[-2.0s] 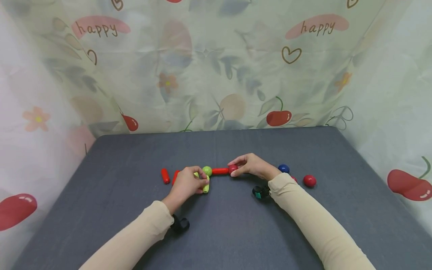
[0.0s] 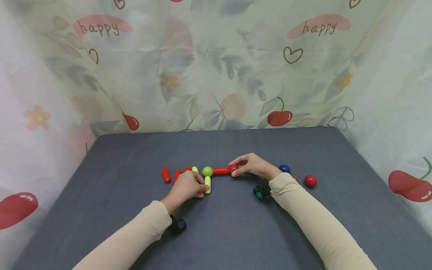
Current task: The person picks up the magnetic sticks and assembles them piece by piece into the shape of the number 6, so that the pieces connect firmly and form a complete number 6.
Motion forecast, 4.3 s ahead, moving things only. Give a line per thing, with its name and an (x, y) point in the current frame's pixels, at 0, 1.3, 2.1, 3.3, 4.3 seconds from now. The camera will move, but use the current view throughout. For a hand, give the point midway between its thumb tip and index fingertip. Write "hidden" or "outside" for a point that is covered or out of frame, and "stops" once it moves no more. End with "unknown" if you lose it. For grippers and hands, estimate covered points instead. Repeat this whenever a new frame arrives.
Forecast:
red magnetic ball: (311, 181) (311, 181) (311, 181) (311, 182) (300, 157)
right hand: (230, 168) (250, 146) (303, 163) (301, 179) (292, 155)

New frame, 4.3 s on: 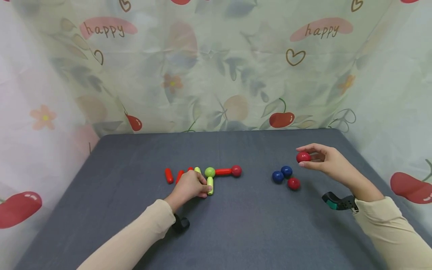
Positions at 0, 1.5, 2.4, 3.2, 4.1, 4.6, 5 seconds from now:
red magnetic ball: (303, 157) (234, 187) (210, 201) stops
left hand: (211, 186) (211, 186) (209, 186) (210, 185) (210, 185) (211, 186) (202, 170)
right hand: (295, 156) (230, 185) (209, 198) (210, 195) stops

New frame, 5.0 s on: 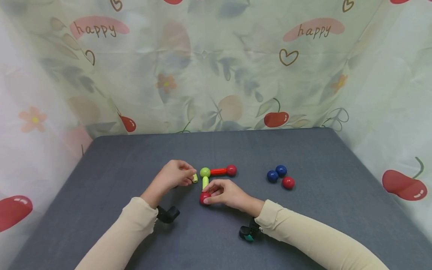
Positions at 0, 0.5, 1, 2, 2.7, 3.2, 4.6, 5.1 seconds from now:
red magnetic stick: (164, 177) (164, 177) (164, 177) (187, 191) (200, 218) (203, 217) stops
left hand: (196, 171) (167, 166) (168, 175) (190, 186) (203, 212) (205, 212) stops

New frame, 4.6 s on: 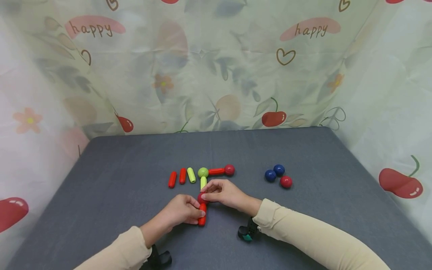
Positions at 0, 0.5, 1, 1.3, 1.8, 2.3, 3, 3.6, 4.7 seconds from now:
red magnetic stick: (203, 214) (202, 215) (202, 215) (202, 215) (202, 215) (202, 214) (201, 213) (200, 207) (202, 205)
left hand: (203, 209) (203, 209) (203, 210) (203, 210) (203, 210) (203, 209) (203, 208) (202, 202) (204, 200)
right hand: (202, 192) (207, 190) (241, 175) (267, 164) (282, 171) (281, 178) stops

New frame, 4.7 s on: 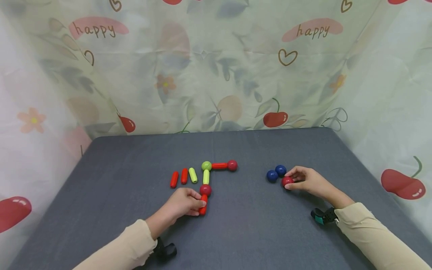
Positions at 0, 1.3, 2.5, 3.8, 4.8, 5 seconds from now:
red magnetic ball: (288, 182) (220, 196) (203, 219) stops
left hand: (206, 200) (206, 199) (205, 199) (205, 199) (199, 192) (189, 175)
right hand: (283, 179) (218, 194) (201, 216) stops

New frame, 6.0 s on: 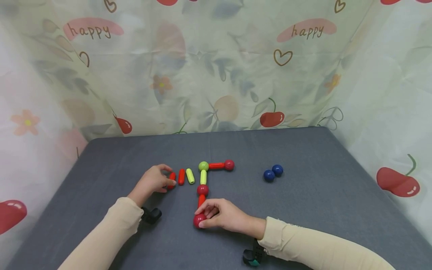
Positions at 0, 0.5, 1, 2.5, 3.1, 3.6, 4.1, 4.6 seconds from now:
red magnetic stick: (171, 179) (172, 178) (201, 161) (219, 185) stops
left hand: (176, 176) (177, 174) (202, 160) (219, 183) (219, 183) (219, 177) (205, 161) (205, 183)

